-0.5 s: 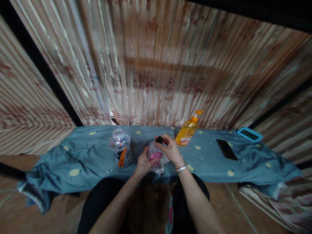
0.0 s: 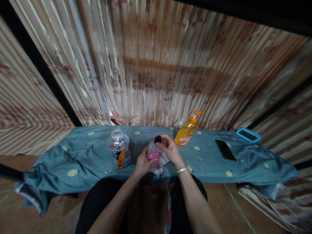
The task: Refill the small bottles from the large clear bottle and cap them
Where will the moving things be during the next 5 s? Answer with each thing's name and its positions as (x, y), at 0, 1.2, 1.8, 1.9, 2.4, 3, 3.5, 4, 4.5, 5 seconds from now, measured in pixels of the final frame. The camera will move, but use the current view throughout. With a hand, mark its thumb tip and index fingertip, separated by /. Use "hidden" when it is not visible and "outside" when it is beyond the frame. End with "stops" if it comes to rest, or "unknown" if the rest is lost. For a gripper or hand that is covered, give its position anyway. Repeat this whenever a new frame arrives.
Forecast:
small black bottle cap: (158, 139) (158, 139) (158, 141) (158, 141) (168, 135) (185, 150) (172, 161) (175, 157) stops
left hand: (158, 159)/(152, 148) (158, 159)/(152, 148) (157, 159)/(152, 148) (158, 159)/(152, 148) (157, 160)/(153, 149) (157, 159)/(152, 147) (157, 161)/(151, 147) (156, 161)/(149, 146) (140, 168)/(135, 157) (128, 150)/(116, 141)
right hand: (156, 143)/(156, 139) (155, 143)/(155, 138) (155, 146)/(155, 137) (154, 146)/(156, 136) (166, 139)/(164, 133) (180, 149)/(181, 150) (170, 161)/(172, 162) (174, 157)/(176, 153) (175, 189)/(174, 184) (147, 213)/(146, 211)

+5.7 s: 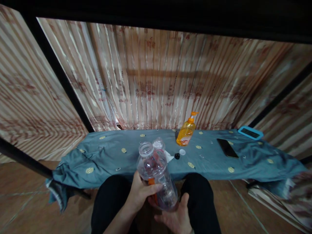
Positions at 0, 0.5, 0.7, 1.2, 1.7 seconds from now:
large clear bottle with orange label: (157, 177) (189, 178) (192, 174) (190, 172) (191, 175)
left hand: (161, 184)/(158, 169) (163, 158)/(151, 139) (163, 149)/(150, 131) (165, 154)/(159, 144) (164, 156)/(161, 145)
right hand: (186, 194)/(162, 190) (207, 198)/(189, 190) (211, 193)/(194, 187) (205, 188)/(198, 182) (207, 192)/(201, 187)

